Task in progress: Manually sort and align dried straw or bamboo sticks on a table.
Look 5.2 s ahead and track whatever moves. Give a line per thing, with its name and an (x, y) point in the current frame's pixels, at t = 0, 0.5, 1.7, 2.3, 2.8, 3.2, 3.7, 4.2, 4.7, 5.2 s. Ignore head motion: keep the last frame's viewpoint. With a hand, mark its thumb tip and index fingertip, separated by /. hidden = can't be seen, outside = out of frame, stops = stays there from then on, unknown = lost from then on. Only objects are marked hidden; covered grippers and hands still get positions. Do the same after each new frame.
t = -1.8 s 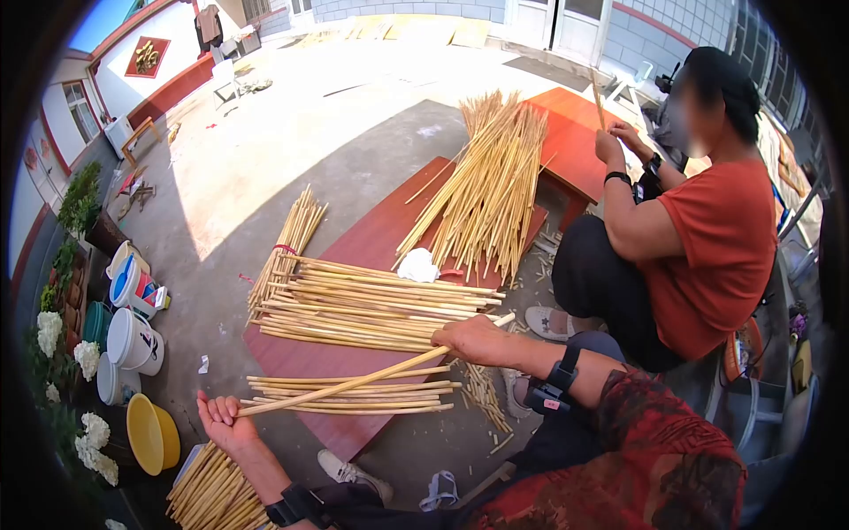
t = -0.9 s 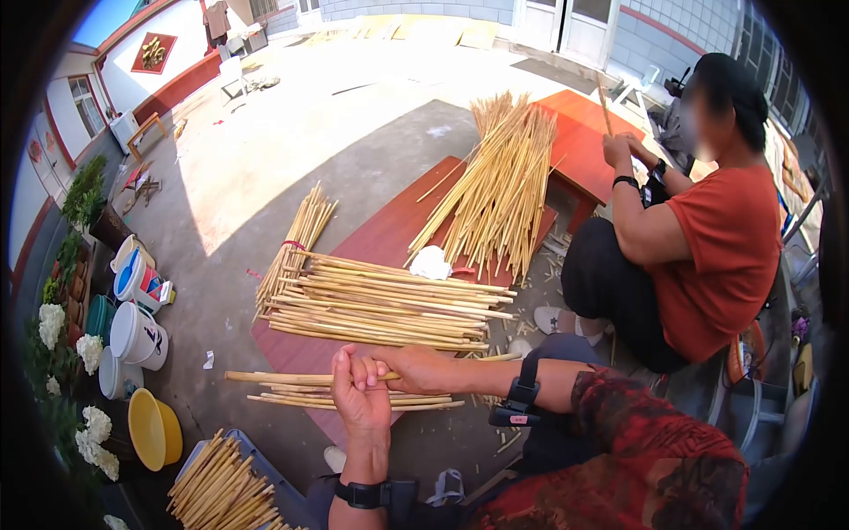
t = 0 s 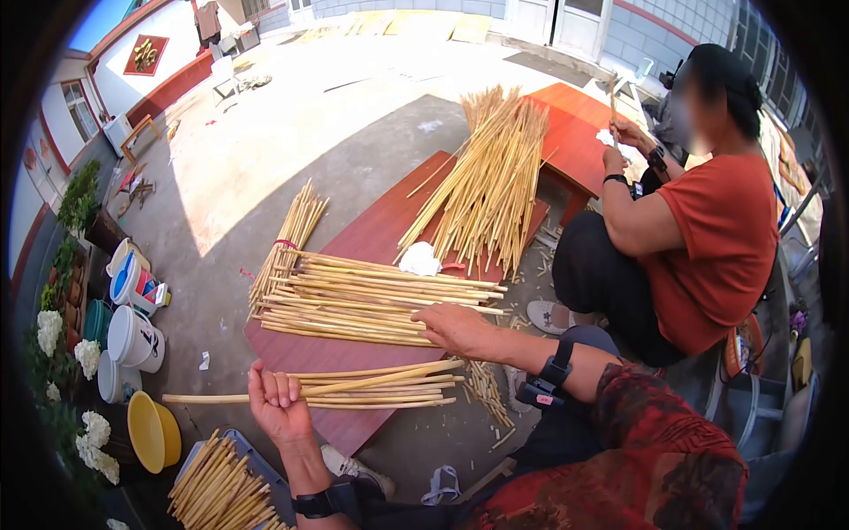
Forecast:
long pale yellow dried stalk: (314, 391) (369, 382) (331, 394) (322, 380) (368, 388) (366, 362) (340, 386) hidden hidden hidden
left hand: (260, 369)/(270, 362) (243, 362)/(252, 355) (238, 373)/(247, 368) (325, 356)/(334, 352) (205, 399)/(207, 389) (245, 385)/(249, 375) (278, 388)/(282, 378) (291, 384)/(297, 375) (270, 387)/(275, 377) (278, 388)/(284, 379)
right hand: (416, 346)/(413, 333) (405, 386)/(405, 378) (422, 392)/(414, 379) (393, 398)/(395, 387) (441, 367)/(444, 361) (423, 362)/(423, 356) (396, 374)/(393, 371) (396, 374)/(393, 371) (394, 397)/(386, 372) (383, 405)/(369, 382)

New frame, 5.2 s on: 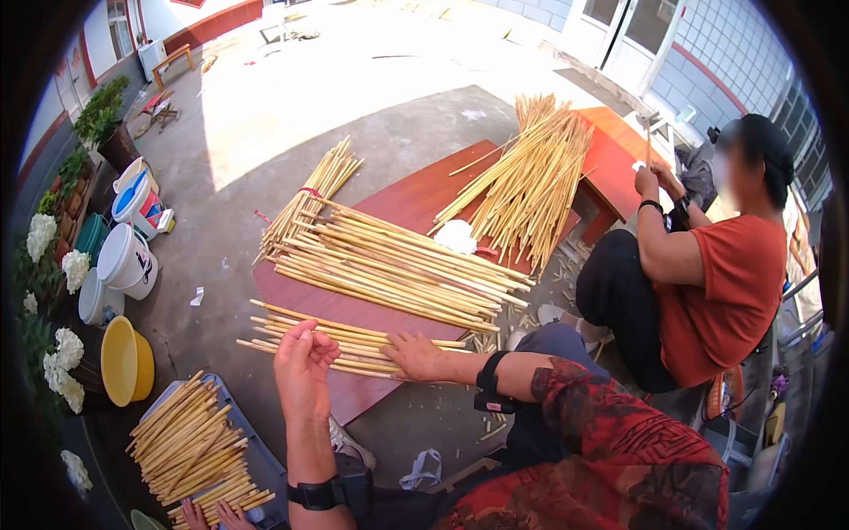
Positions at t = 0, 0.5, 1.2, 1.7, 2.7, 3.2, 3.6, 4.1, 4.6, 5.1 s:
long pale yellow dried stalk: hidden hidden hidden hidden (322, 305) (359, 333) (410, 321) (350, 300) (363, 336) (400, 331)
left hand: (308, 332)/(315, 324) (415, 343)/(413, 330) (317, 319)/(328, 314) (321, 327)/(333, 321) (356, 297)/(368, 292) (235, 314)/(242, 306) (194, 336)/(198, 323) (357, 304)/(364, 298) (220, 321)/(229, 313) (372, 303)/(387, 299)
right hand: (396, 375)/(385, 348) (404, 371)/(392, 369) (454, 320)/(450, 317) (439, 318)/(437, 314) (407, 343)/(408, 328) (477, 323)/(479, 319) (508, 298)/(502, 296) (428, 338)/(429, 325) (468, 323)/(472, 320) (432, 345)/(430, 332)

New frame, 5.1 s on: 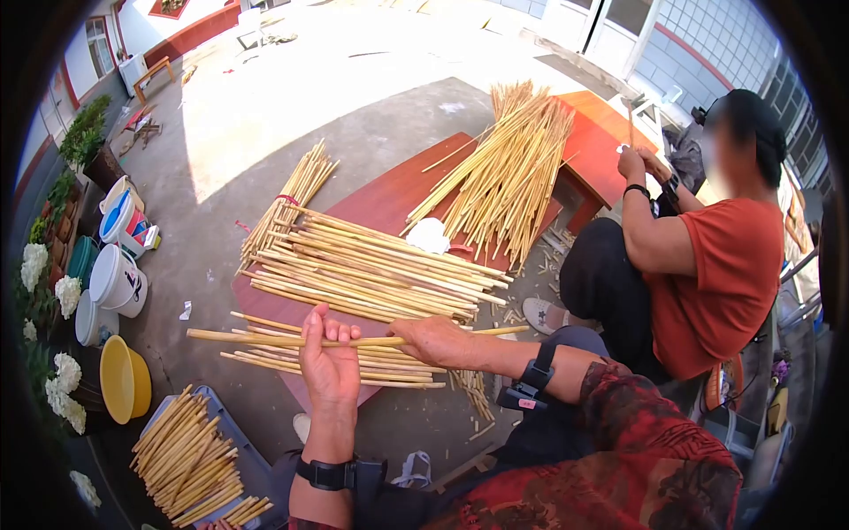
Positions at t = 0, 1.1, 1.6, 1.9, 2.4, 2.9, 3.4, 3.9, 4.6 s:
long pale yellow dried stalk: (361, 342) (308, 341) (315, 351) (347, 323) (323, 333) (318, 327) (298, 337) (320, 329) (330, 332)
left hand: (327, 316)/(343, 310) (287, 321)/(294, 311) (251, 321)/(265, 311) (268, 320)/(279, 308) (268, 314)/(277, 310) (288, 313)/(298, 305) (248, 322)/(259, 316) (275, 319)/(286, 312) (276, 313)/(281, 314)
right hand: (396, 353)/(395, 340) (393, 360)/(382, 342) (405, 359)/(407, 348) (423, 354)/(426, 351) (422, 352)/(414, 335) (406, 347)/(414, 338) (398, 347)/(404, 338) (425, 330)/(421, 318) (435, 319)/(426, 333)

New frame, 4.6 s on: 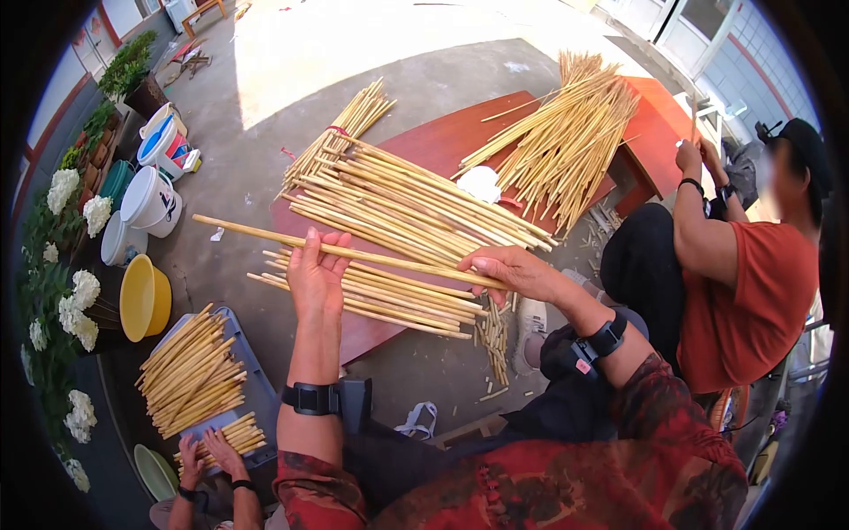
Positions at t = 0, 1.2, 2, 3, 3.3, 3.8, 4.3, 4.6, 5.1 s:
long pale yellow dried stalk: (365, 257) (377, 259) (350, 255) (330, 299) (340, 290) (324, 267) (363, 292) (361, 280) (382, 291)
left hand: (310, 231)/(316, 234) (362, 241)/(368, 247) (342, 239)/(351, 243) (208, 259)/(219, 253) (297, 249)/(308, 245) (358, 252)/(371, 253) (255, 252)/(274, 243) (344, 249)/(356, 249) (229, 262)/(237, 255)
right hand: (477, 260)/(464, 274) (453, 298)/(454, 319) (449, 310)/(464, 323) (464, 326)/(466, 317) (437, 320)/(443, 313) (411, 317)/(419, 317) (455, 321)/(457, 314) (433, 313)/(432, 302) (450, 303)/(458, 296)

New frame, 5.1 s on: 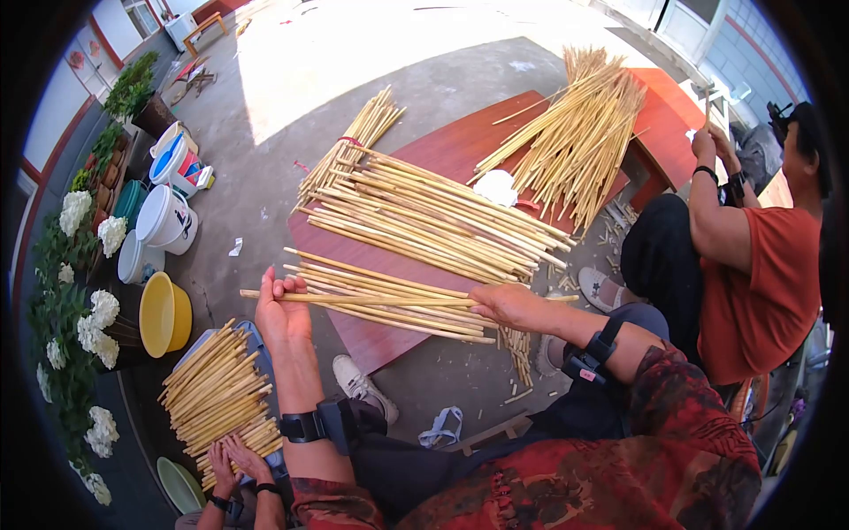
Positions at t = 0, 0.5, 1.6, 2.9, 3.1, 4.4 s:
long pale yellow dried stalk: (409, 301) (414, 286) (345, 288) (370, 262) (374, 286) (395, 287)
left hand: (254, 278)/(262, 270) (232, 292)/(230, 281) (297, 263)/(312, 260) (351, 235)/(364, 234) (286, 247)/(300, 242) (195, 323)/(193, 310)
right hand: (476, 310)/(483, 303) (463, 297)/(467, 290) (455, 324)/(458, 308) (478, 313)/(482, 312) (502, 319)/(505, 317) (479, 294)/(490, 294)

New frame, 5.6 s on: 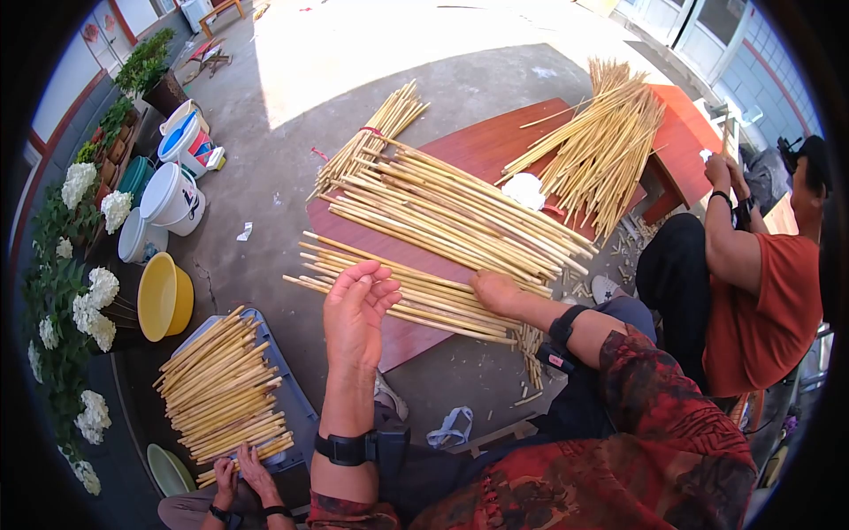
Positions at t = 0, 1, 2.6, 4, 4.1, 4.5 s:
long pale yellow dried stalk: hidden hidden (433, 246) (423, 234) (418, 234) (407, 246)
left hand: (367, 276)/(374, 265) (405, 278)/(415, 268) (391, 274)/(399, 264) (445, 259)/(446, 254) (443, 254)/(444, 250) (396, 225)/(410, 224)
right hand: (476, 292)/(479, 287) (481, 300)/(476, 295) (490, 274)/(488, 269) (477, 280)/(476, 269) (476, 288)/(475, 273) (485, 301)/(482, 284)

